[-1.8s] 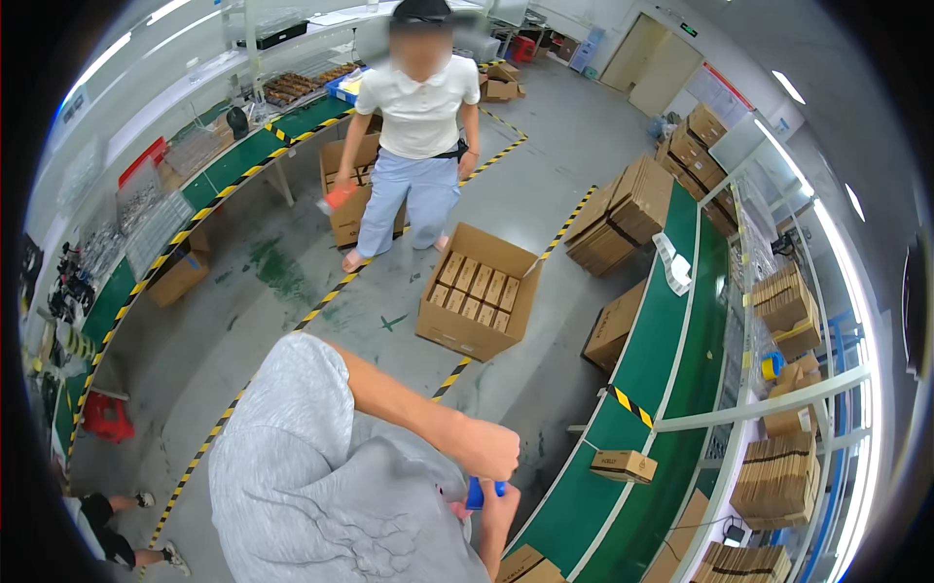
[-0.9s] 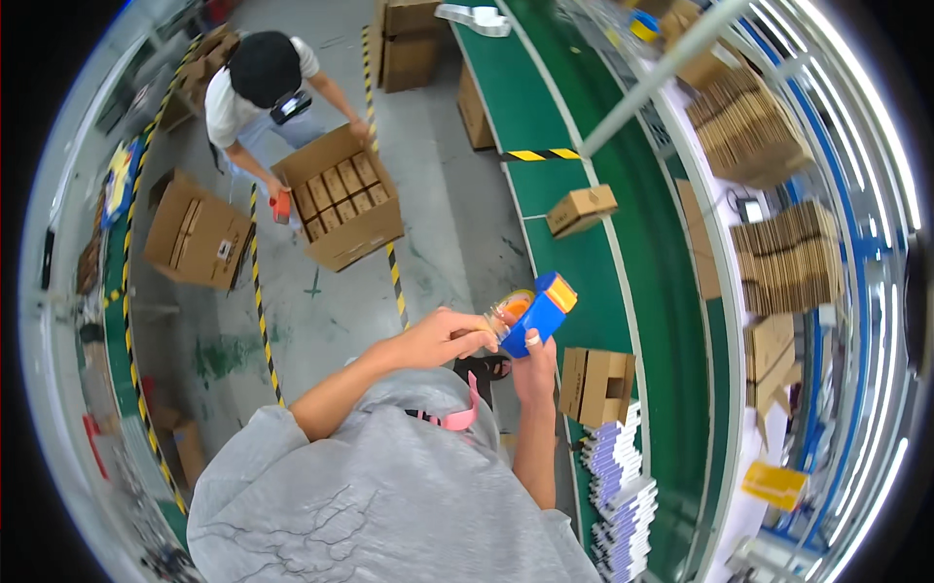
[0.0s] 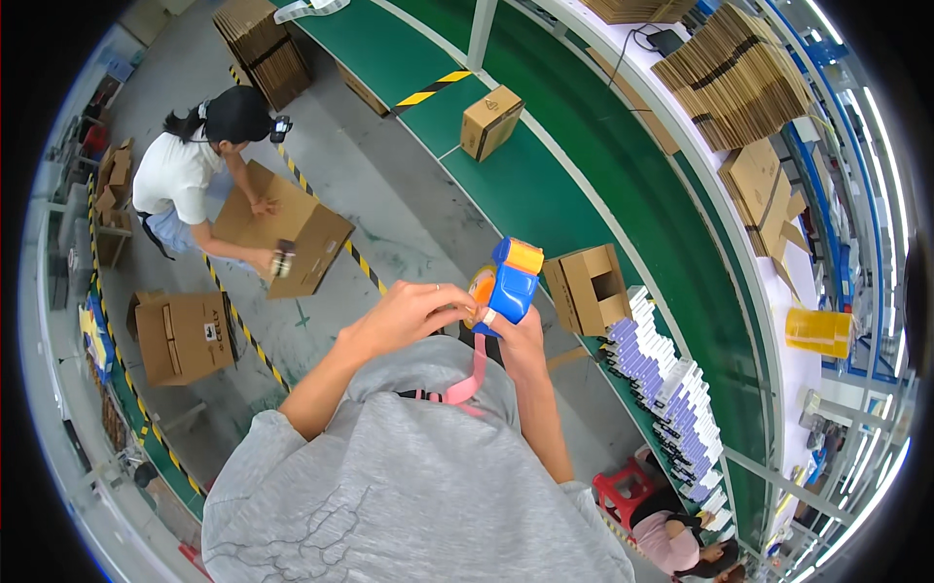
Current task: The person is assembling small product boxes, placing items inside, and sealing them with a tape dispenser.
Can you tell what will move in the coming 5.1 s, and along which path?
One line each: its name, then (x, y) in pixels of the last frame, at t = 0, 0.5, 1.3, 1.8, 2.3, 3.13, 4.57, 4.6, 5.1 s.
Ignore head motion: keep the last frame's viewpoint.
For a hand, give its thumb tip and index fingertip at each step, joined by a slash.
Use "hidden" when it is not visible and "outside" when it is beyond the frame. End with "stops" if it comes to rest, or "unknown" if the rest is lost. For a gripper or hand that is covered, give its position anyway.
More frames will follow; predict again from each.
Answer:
blue and orange tape dispenser: (506, 286) (492, 277) (592, 285) (637, 312) (647, 319) (629, 289) (597, 323) stops
small brown cardboard box: (587, 290) (587, 290) (587, 290) (587, 290) (587, 290) (589, 293) (603, 286) stops
scrap of clear tape: hidden hidden hidden (600, 165) (617, 134) hidden hidden hidden hidden
left hand: (465, 315)/(474, 304) (451, 321)/(456, 298) (553, 275)/(549, 273) (598, 166)/(597, 160) (606, 135)/(608, 132) (579, 285)/(580, 258) (591, 288)/(591, 298) (591, 288)/(590, 299) (586, 276)/(584, 282)
right hand: (485, 310)/(487, 291) (462, 304)/(471, 294) (568, 293)/(582, 282) (621, 316)/(630, 312) (627, 317)/(630, 320) (613, 295)/(609, 295) (595, 328)/(593, 337) (595, 328)/(592, 337) (602, 321)/(596, 333)

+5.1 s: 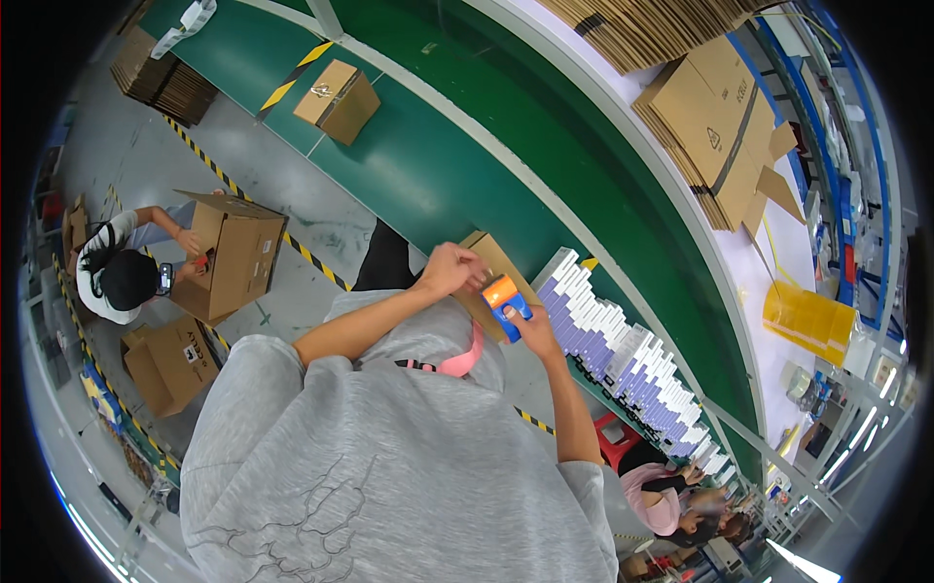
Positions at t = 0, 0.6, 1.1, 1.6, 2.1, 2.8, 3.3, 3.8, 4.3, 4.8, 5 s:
blue and orange tape dispenser: (505, 305) (507, 319) (512, 316) (508, 312) (507, 312) (515, 308) (513, 308) (515, 314) (516, 324) (546, 366) (538, 358)
small brown cardboard box: (492, 277) (492, 277) (492, 277) (492, 277) (488, 280) (488, 282) (485, 285) (489, 284) (500, 286) (510, 293) (512, 293)
left hand: (480, 259)/(481, 265) (463, 234)/(462, 238) (454, 245)/(455, 250) (452, 245)/(455, 236) (462, 252)/(462, 249) (476, 250)/(475, 240) (503, 229)/(487, 239) (502, 230)/(488, 241) (495, 230)/(480, 240) stops
right hand: (506, 310)/(506, 321) (505, 319)/(512, 334) (510, 319)/(519, 335) (506, 312)/(516, 331) (506, 309)/(515, 325) (513, 305)/(522, 325) (511, 307)/(519, 326) (513, 312)/(525, 333) (515, 325)/(520, 334) (543, 366)/(550, 377) (533, 358)/(545, 370)

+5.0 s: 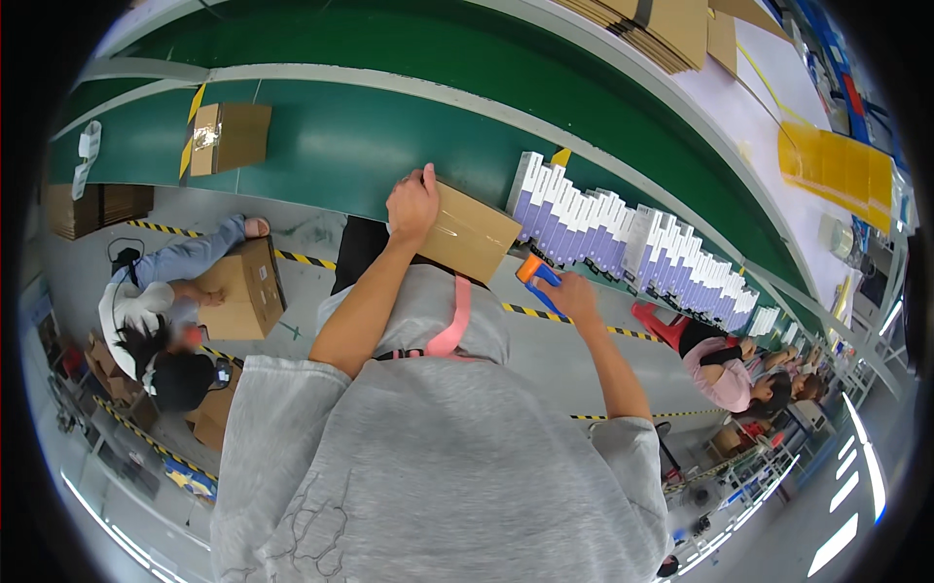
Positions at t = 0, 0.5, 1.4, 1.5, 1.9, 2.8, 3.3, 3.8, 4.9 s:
blue and orange tape dispenser: (539, 280) (513, 264) (469, 215) (462, 184) (436, 146) stops
small brown cardboard box: (467, 233) (450, 227) (376, 213) (352, 192) (313, 163) (333, 170) (332, 167) (336, 162) (355, 169)
bunch of white and purple product packs: (534, 189) (534, 189) (534, 189) (534, 189) (539, 197) (539, 196) (318, 149) (316, 173) (308, 170)
left hand: (428, 168)/(423, 180) (400, 163)/(414, 168) (335, 198)/(337, 184) (327, 190)/(328, 179) (368, 185)/(365, 172) (302, 180)/(298, 167) (314, 167)/(317, 152) (323, 171)/(323, 161) (327, 170)/(330, 157)
right hand: (535, 281)/(554, 287) (487, 266)/(506, 281) (449, 228)/(466, 225) (439, 206)/(456, 196) (514, 208)/(567, 213) (528, 201)/(587, 203) (326, 198)/(368, 112) (344, 210)/(337, 140) (323, 194)/(306, 165)

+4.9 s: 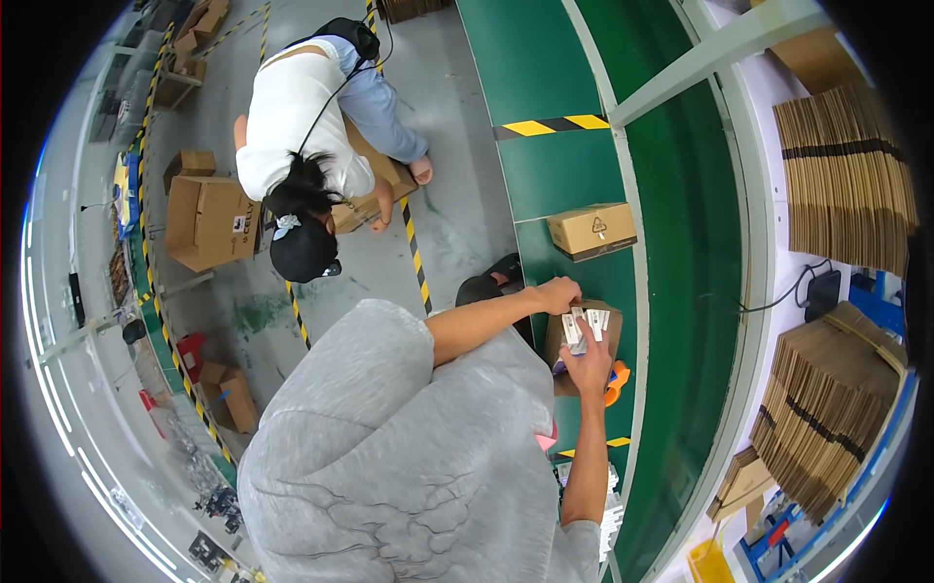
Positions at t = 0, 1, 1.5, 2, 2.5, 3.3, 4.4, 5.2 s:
small brown cardboard box: (582, 347) (578, 356) (577, 356) (578, 354) (579, 352) (580, 354) (576, 350) (572, 369)
bunch of white and purple product packs: (584, 332) (571, 344) (569, 352) (573, 349) (574, 347) (576, 351) (579, 356) hidden
left hand: (566, 309)/(575, 304) (567, 316)/(566, 315) (567, 317)/(567, 316) (563, 320)/(564, 317) (559, 321)/(560, 316) (560, 328)/(580, 314) (566, 342)/(581, 308) (569, 349)/(586, 321)
right hand: (565, 347)/(582, 319) (575, 343)/(586, 320) (584, 341)/(593, 333) (570, 332)/(571, 329) (563, 336)/(568, 320) (556, 336)/(557, 329) (586, 384)/(602, 377) (598, 373)/(603, 385)

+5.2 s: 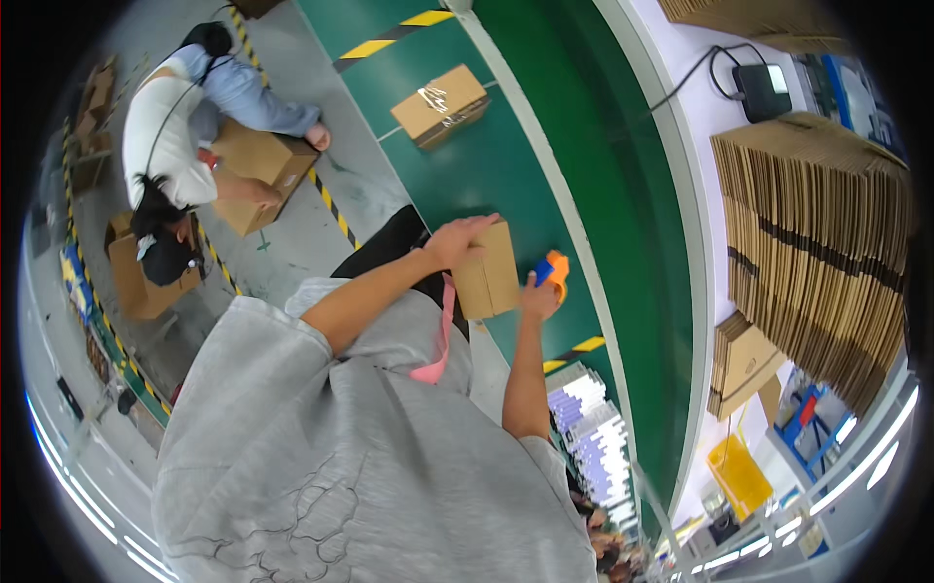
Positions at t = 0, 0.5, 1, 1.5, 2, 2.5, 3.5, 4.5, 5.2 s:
blue and orange tape dispenser: (552, 275) (505, 277) (511, 281) (505, 290) (494, 272) (503, 272) (514, 333) (504, 328) (509, 325)
small brown cardboard box: (483, 270) (482, 270) (478, 276) (478, 276) (478, 276) (483, 276) (496, 275) (501, 280) (489, 264)
left hand: (484, 252)/(493, 216) (482, 244)/(490, 215) (496, 254)/(497, 245) (479, 223)/(478, 202) (472, 206)/(467, 176) (483, 221)/(487, 205) (487, 237)/(496, 221) (494, 240)/(499, 214) (502, 303)/(526, 299)
right hand: (538, 272)/(550, 284) (505, 285)/(503, 292) (505, 287)/(504, 295) (506, 293)/(506, 306) (493, 269)/(497, 288) (498, 267)/(502, 287) (516, 331)/(518, 345) (507, 321)/(514, 334) (507, 314)/(514, 329)

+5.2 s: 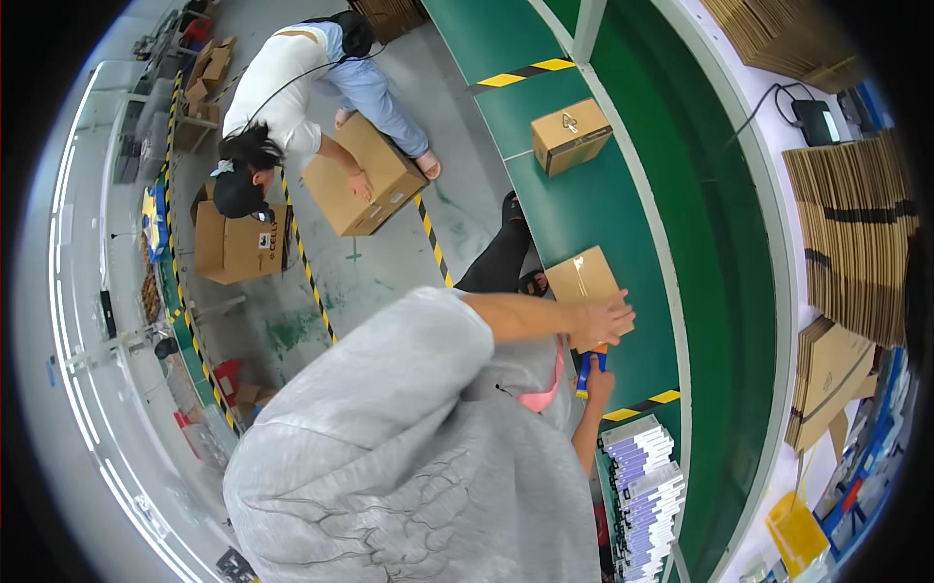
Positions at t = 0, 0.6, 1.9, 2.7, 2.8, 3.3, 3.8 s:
blue and orange tape dispenser: (590, 369) (588, 358) (599, 244) (536, 118) (536, 124) (571, 300) (603, 395)
small brown cardboard box: (588, 296) (610, 256) (580, 178) (576, 79) stops
small brown cardboard box: (571, 136) (571, 136) (576, 134) (616, 78) stops
left hand: (592, 339)/(615, 338) (622, 309)/(632, 255) (580, 129)/(571, 118) (621, 84)/(633, 77) (623, 84)/(634, 78) (625, 176)/(613, 189) (801, 406)/(834, 399)
right hand: (592, 354)/(594, 373) (590, 348)/(585, 368) (600, 245)/(589, 241) (554, 127)/(550, 114) (555, 135)/(549, 122) (572, 331)/(566, 311) (609, 414)/(598, 399)

